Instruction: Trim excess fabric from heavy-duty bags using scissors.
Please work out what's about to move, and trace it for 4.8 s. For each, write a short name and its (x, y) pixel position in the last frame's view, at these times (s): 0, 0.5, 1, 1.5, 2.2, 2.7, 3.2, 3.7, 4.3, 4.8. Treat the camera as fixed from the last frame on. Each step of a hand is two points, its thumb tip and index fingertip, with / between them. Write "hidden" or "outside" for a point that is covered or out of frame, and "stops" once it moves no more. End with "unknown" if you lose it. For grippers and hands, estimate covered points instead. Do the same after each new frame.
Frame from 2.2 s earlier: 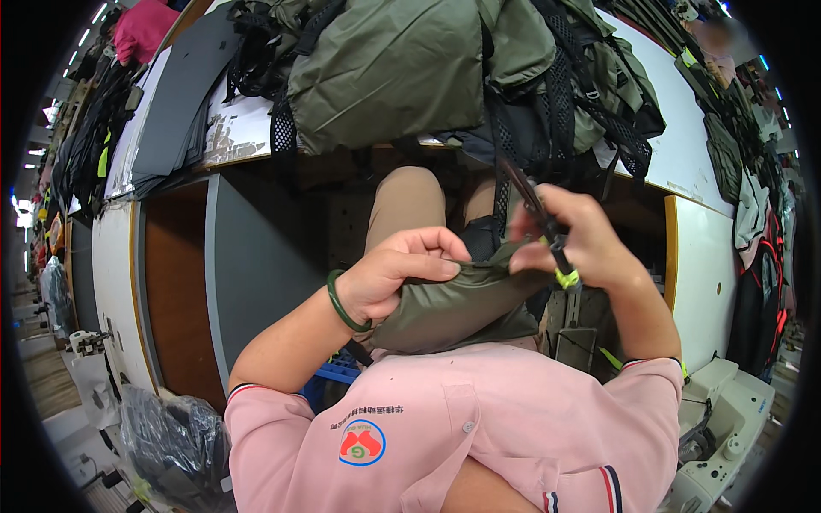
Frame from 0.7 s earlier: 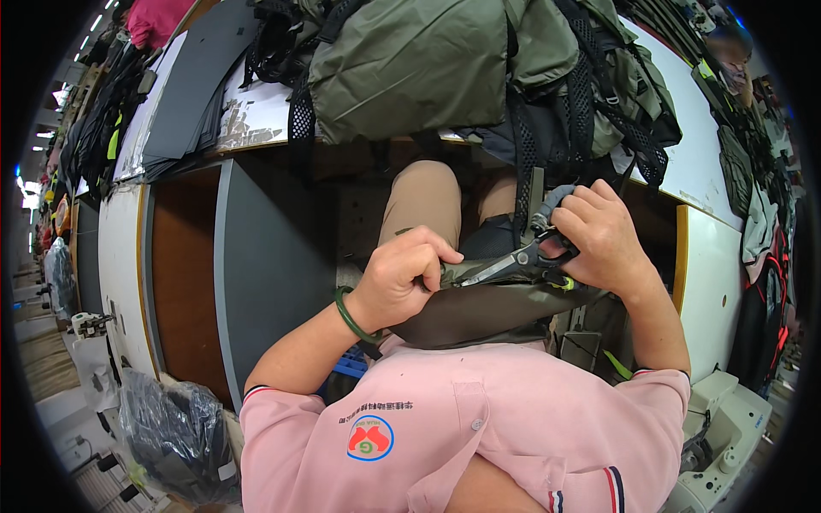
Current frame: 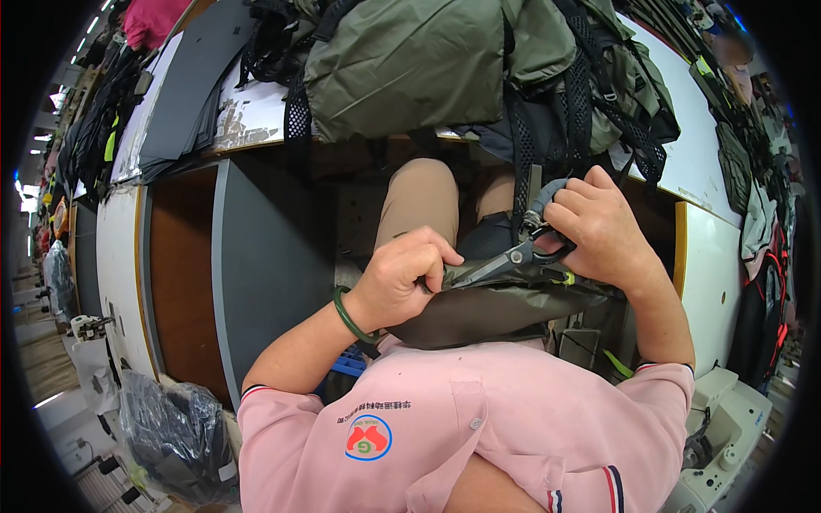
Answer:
large black scissors with neon tie: (520, 255) (544, 228) (531, 81) (539, 143) (537, 293) (552, 301) (595, 237) (594, 229) (581, 259) (578, 260)
olive green nylon bag: (408, 67) (408, 67) (432, 46) (454, 84) (469, 204) (480, 214) (505, 283) (488, 279) stops
left hand: (432, 277)/(427, 286) (410, 283)/(406, 269) (331, 400)/(341, 387) (349, 348)/(353, 342) (467, 203)/(468, 194) (472, 195)/(474, 189) (496, 245)/(493, 240) (479, 272)/(472, 254) stops
right hand: (548, 241)/(562, 227) (553, 239)/(573, 222) (502, 84)/(518, 84) (499, 159)/(516, 148) (520, 305)/(541, 296) (537, 313)/(553, 302) (563, 265)/(575, 233) (555, 257)/(567, 244) (584, 291)/(613, 261) (582, 294)/(608, 267)

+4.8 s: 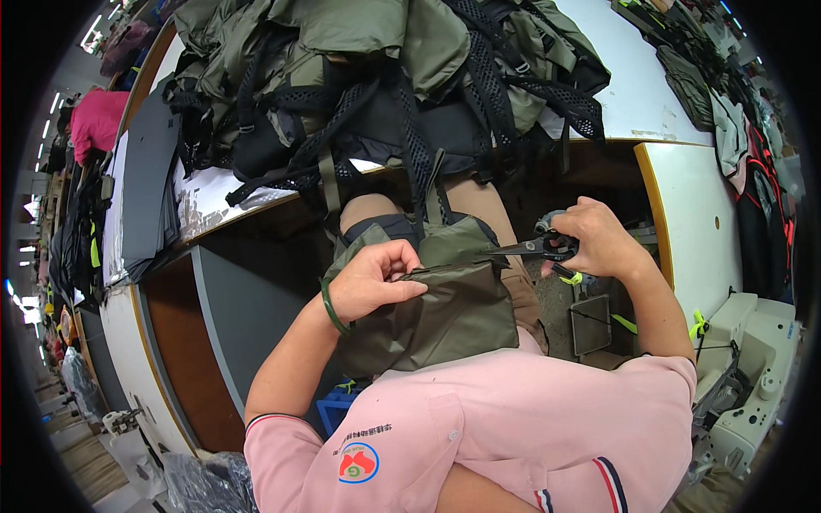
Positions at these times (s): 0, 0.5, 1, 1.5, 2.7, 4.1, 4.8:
large black scissors with neon tie: (536, 246) (509, 253) (507, 257) (501, 262) (545, 276) (528, 267) (493, 277)
olive green nylon bag: (436, 298) (431, 300) (428, 303) (429, 306) (438, 285) (427, 296) (419, 292)
left hand: (426, 291)/(414, 277) (447, 296)/(437, 284) (446, 293)/(437, 283) (449, 302)/(441, 288) (415, 297)/(399, 307) (385, 278)/(377, 268) (392, 314)/(390, 317)
right hand: (550, 279)/(570, 243) (530, 282)/(543, 241) (528, 279)/(547, 244) (528, 288)/(543, 249) (567, 276)/(580, 261) (527, 281)/(538, 265) (511, 283)/(526, 250)

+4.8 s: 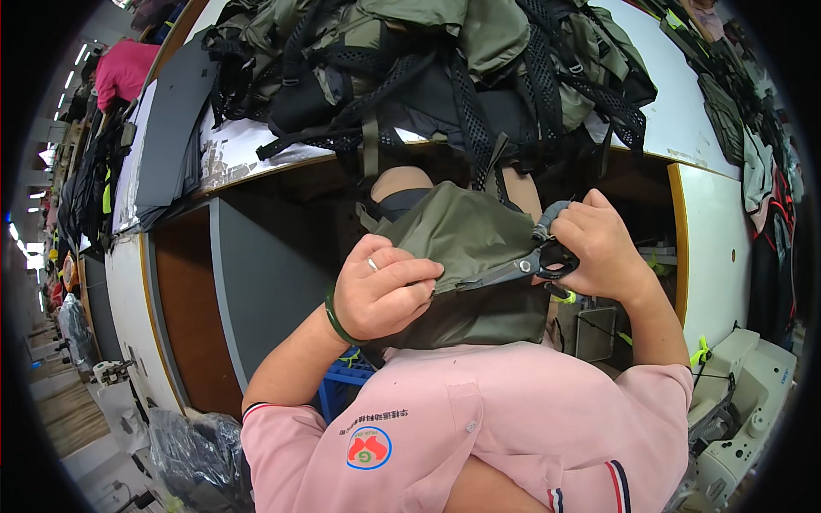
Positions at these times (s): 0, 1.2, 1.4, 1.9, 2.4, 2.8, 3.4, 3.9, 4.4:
large black scissors with neon tie: (527, 265) (536, 247) (533, 249) (539, 239) (537, 238) (517, 223) (542, 248) (536, 251) (528, 251)
olive green nylon bag: (455, 269) (461, 281) (460, 281) (461, 282) (462, 283) (461, 292) (469, 282) stops
left hand: (422, 288)/(424, 291) (451, 271)/(471, 256) (453, 272)/(470, 255) (455, 273)/(473, 257) (459, 275)/(474, 259) (474, 282)/(473, 257) (460, 275)/(456, 252) stops
right hand: (543, 275)/(565, 244) (553, 280)/(576, 239) (551, 280)/(575, 242) (556, 268)/(580, 234) (555, 265)/(577, 237) (498, 268)/(503, 248) (553, 284)/(575, 242) (549, 286)/(572, 250) (540, 288)/(565, 250)

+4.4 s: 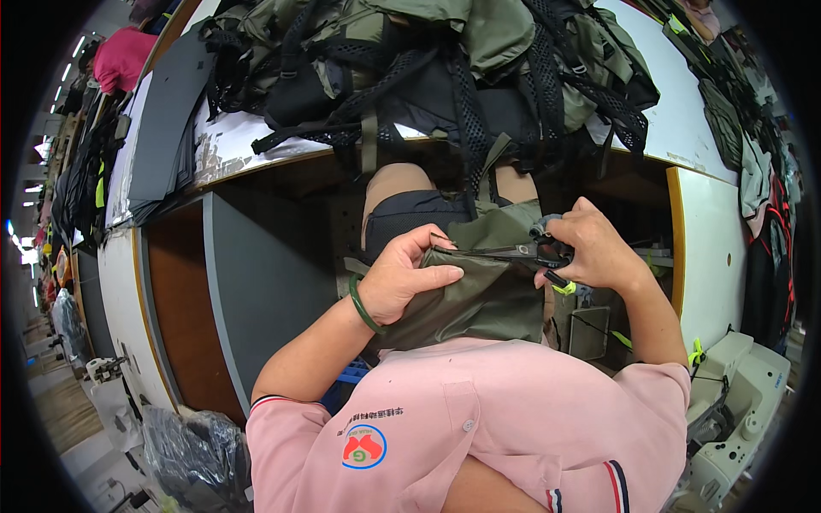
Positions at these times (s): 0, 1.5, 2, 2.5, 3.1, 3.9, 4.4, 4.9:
large black scissors with neon tie: (527, 251) (516, 257) (540, 249) (481, 263) (544, 261) (532, 268) (552, 220) (511, 59)
olive green nylon bag: (467, 282) (475, 289) (472, 276) (467, 303) (472, 279) (475, 282) (467, 275) hidden
left hand: (459, 278)/(452, 254) (477, 287)/(460, 256) (443, 278)/(424, 286) (464, 284)/(445, 280) (458, 281)/(429, 287) (461, 283)/(434, 291) (409, 305)/(413, 278) (319, 385)/(324, 383)
right hand: (539, 289)/(564, 251) (530, 297)/(556, 259) (529, 281)/(546, 257) (477, 294)/(480, 266) (552, 280)/(577, 254) (552, 276)/(570, 261) (544, 249)/(569, 226) (481, 66)/(502, 66)

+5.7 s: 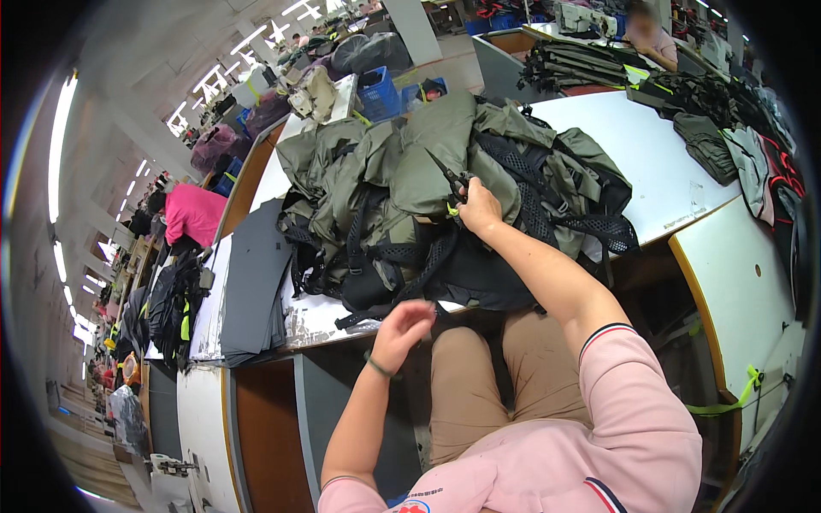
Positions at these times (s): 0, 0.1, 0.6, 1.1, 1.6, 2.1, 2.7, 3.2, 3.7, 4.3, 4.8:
large black scissors with neon tie: (453, 181) (453, 177) (526, 392) (580, 306) (589, 280) (579, 294) (581, 247) (540, 324) (556, 332) (548, 364) (550, 367)
olive green nylon bag: (434, 156) (430, 157) (458, 253) (427, 295) (443, 394) (449, 403) (441, 391) (449, 403) (449, 408) (454, 414) (453, 417)
left hand: (426, 327)/(426, 309) (423, 291)/(425, 274) (386, 267)/(427, 262) (383, 358)/(379, 303) (388, 415)/(368, 371) (412, 382)/(413, 371) (445, 327)/(444, 323) (472, 355)/(468, 351) (493, 386)/(482, 379) (503, 393)/(492, 386) (504, 397)/(493, 389)
right hand: (457, 206)/(468, 191) (455, 196)/(464, 182) (536, 414)/(521, 400) (551, 340)/(561, 319) (548, 322)/(554, 303) (537, 331)/(549, 315) (536, 289)/(550, 280) (527, 351)/(531, 329) (538, 366)/(545, 351) (566, 390)/(576, 345) (567, 389)/(580, 353)

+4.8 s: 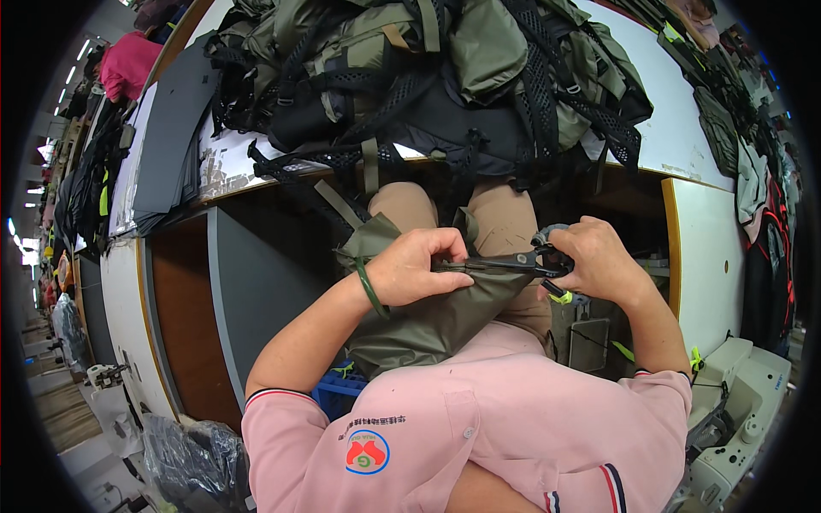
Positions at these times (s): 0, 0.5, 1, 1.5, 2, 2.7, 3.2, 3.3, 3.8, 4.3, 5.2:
large black scissors with neon tie: (526, 260) (557, 255) (568, 275) (562, 281) (529, 266) (526, 269) (537, 253) (543, 254) (543, 268) (544, 263) (540, 249)
olive green nylon bag: (421, 314) (431, 293) (436, 295) (434, 303) (428, 303) (430, 303) (430, 302) (431, 302) (428, 300) (436, 297) (425, 313)
left hand: (469, 285)/(457, 272) (442, 288)/(434, 288) (431, 294)/(426, 299) (434, 290)/(428, 299) (446, 293)/(438, 297) (454, 295)/(443, 299) (457, 292)/(445, 296) (460, 292)/(449, 293) (410, 266)/(409, 253) (410, 288)/(413, 289) (492, 293)/(488, 274)
right hand: (541, 293)/(565, 255) (563, 296)/(587, 259) (583, 311)/(604, 271) (578, 309)/(600, 274) (552, 269)/(570, 242) (555, 259)/(570, 244) (548, 278)/(570, 245) (529, 296)/(549, 261) (545, 288)/(550, 269) (538, 280)/(552, 264) (507, 288)/(512, 262)

